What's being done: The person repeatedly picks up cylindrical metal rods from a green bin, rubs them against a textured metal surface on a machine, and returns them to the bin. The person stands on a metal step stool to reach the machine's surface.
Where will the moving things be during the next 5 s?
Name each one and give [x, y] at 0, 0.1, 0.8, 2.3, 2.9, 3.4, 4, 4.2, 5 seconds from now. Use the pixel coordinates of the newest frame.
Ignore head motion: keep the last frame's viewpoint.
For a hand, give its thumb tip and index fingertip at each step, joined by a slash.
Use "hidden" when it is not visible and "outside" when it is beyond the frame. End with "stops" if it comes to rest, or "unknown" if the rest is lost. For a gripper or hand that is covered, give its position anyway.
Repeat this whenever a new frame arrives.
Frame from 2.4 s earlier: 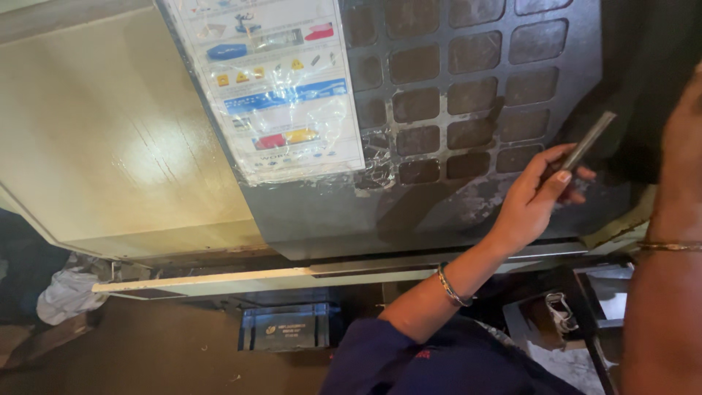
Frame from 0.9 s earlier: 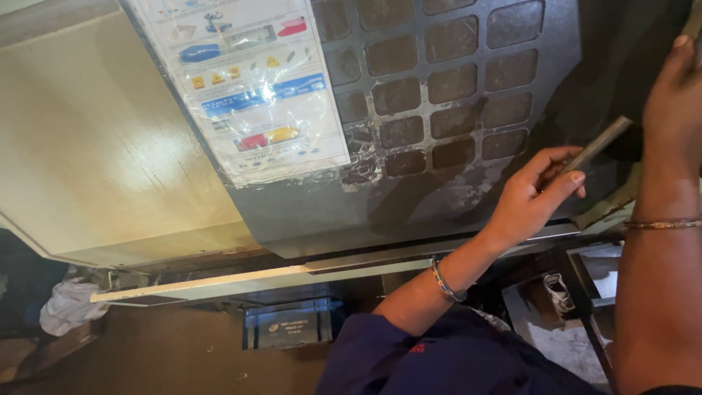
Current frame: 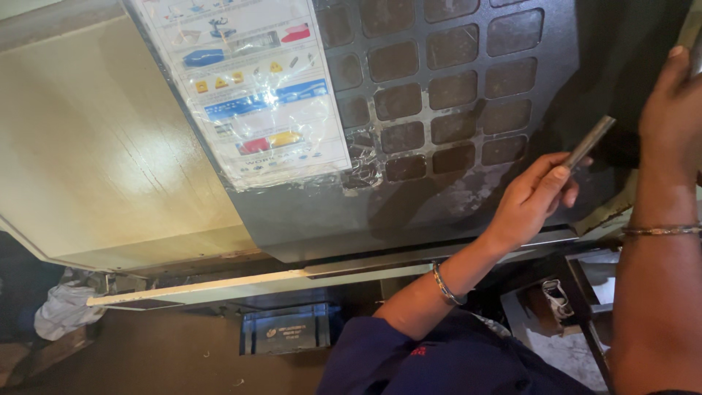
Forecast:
cylindrical metal rod: [584, 149] [582, 149] [578, 148] [569, 140] [572, 144] [574, 145] [569, 138] [568, 138] [586, 144]
left hand: [563, 170]/[582, 164] [561, 170]/[581, 166] [556, 169]/[578, 166] [553, 182]/[558, 132] [555, 198]/[562, 130] [555, 196]/[560, 133] [558, 187]/[557, 129] [558, 186]/[556, 130] [558, 189]/[574, 145]

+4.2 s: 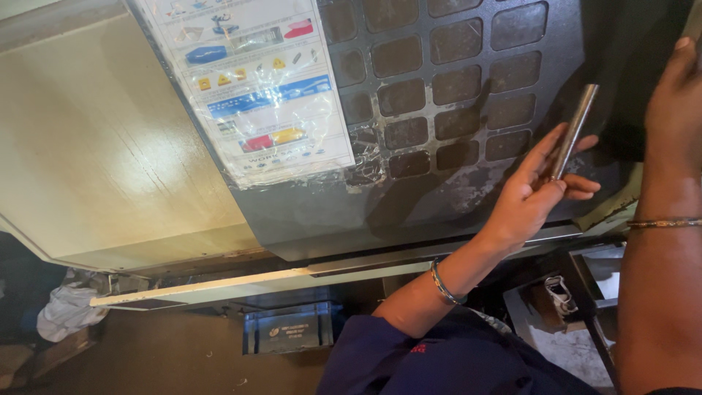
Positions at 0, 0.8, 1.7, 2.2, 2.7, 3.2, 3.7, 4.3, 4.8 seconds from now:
cylindrical metal rod: [574, 133] [592, 139] [577, 155] [577, 144] [587, 146] stops
left hand: [562, 182]/[562, 125] [562, 185]/[580, 139] [548, 178]/[581, 135] [564, 174]/[571, 151] [564, 174]/[579, 157] [561, 172]/[589, 166] [558, 171]/[584, 183] [557, 171]/[584, 183] [559, 172]/[578, 167]

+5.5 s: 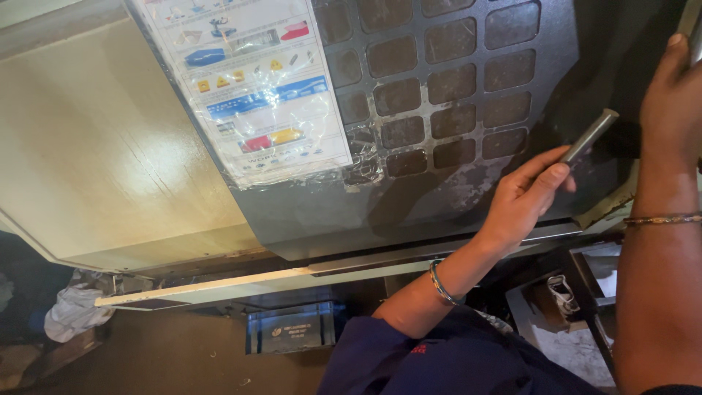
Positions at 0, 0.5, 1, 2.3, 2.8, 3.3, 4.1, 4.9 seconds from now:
left hand: [559, 170]/[573, 150] [561, 174]/[569, 154] [559, 169]/[577, 165] [561, 175]/[573, 165] [559, 173]/[573, 164] [558, 174]/[570, 163] [557, 176]/[568, 159] [562, 171]/[571, 145]

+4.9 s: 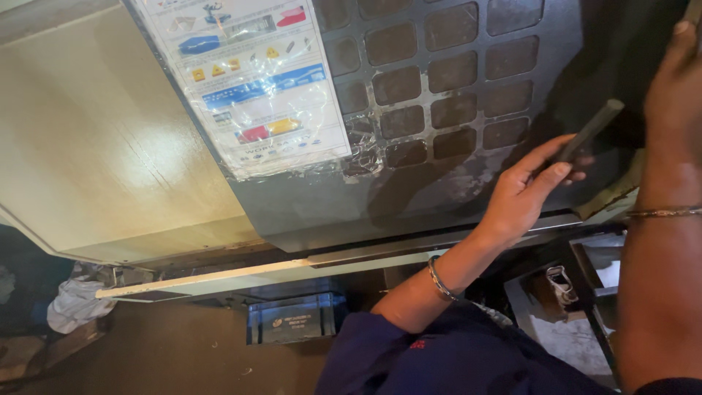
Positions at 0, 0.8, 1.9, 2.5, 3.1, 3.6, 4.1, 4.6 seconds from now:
left hand: [565, 168]/[575, 141] [559, 187]/[570, 130] [551, 193]/[574, 143] [548, 187]/[571, 135] [553, 186]/[572, 135] [552, 186]/[574, 134] [562, 173]/[571, 134] [561, 168]/[570, 130]
right hand: [681, 44]/[684, 44] [684, 42]/[680, 40] [682, 46]/outside [679, 43]/outside [683, 46]/outside [683, 46]/outside [685, 45]/outside [686, 41]/outside

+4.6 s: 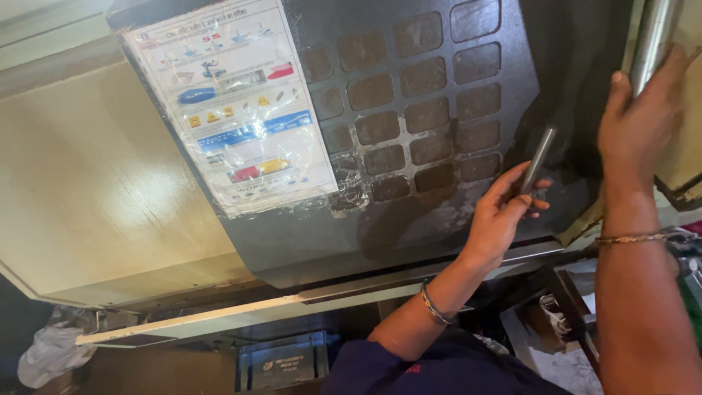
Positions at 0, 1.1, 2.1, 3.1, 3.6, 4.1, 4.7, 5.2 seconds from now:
cylindrical metal rod: [536, 163] [654, 92] [600, 64] [649, 31] [630, 34] [632, 36] [641, 39] [641, 42]
left hand: [526, 198]/[531, 164] [598, 125]/[578, 80] [606, 122]/[594, 97] [584, 118]/[596, 102] [579, 114]/[585, 92] [580, 109]/[586, 92] [572, 106]/[585, 92] [571, 109]/[583, 93]
right hand: [619, 91]/[677, 54] [629, 97]/[640, 88] [580, 84]/[582, 63] [621, 25]/outside [613, 11]/[644, 8] [629, 4]/[639, 4] [635, 5]/outside [637, 9]/outside

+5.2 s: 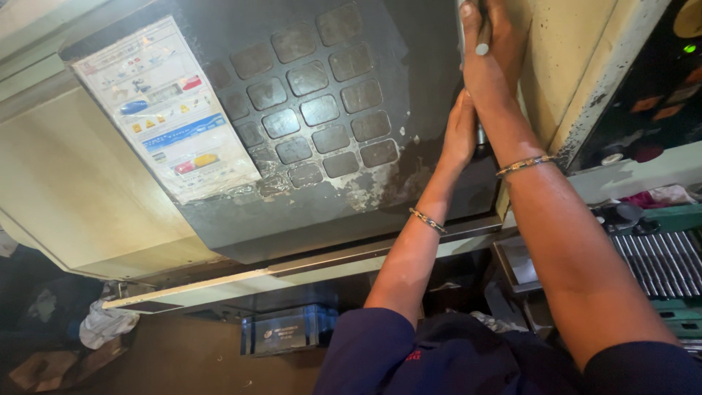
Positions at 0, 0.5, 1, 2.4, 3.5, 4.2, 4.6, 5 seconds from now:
cylindrical metal rod: [484, 35] [483, 37] [487, 36] [501, 54] [385, 129] [469, 189] [450, 167] hidden
grey sliding machine door with grid window: [305, 131] [305, 131] [305, 131] [309, 144] [241, 184] [299, 143] [387, 126] [428, 143]
shiny machined metal rod: hidden hidden hidden hidden [436, 133] [436, 133] [436, 133] [504, 130]
left hand: [466, 95]/[481, 80] [465, 96]/[482, 82] [469, 104]/[482, 91] [488, 109]/[499, 106] [368, 168]/[379, 165] [377, 175]/[364, 177] [408, 195]/[397, 178] [457, 187]/[456, 158]
right hand: [468, 9]/outside [466, 9]/[468, 1] [480, 8]/outside [485, 31]/[492, 24] [368, 115]/[374, 88] [458, 182]/[451, 182] [457, 168]/[449, 162] [450, 156]/[438, 154]

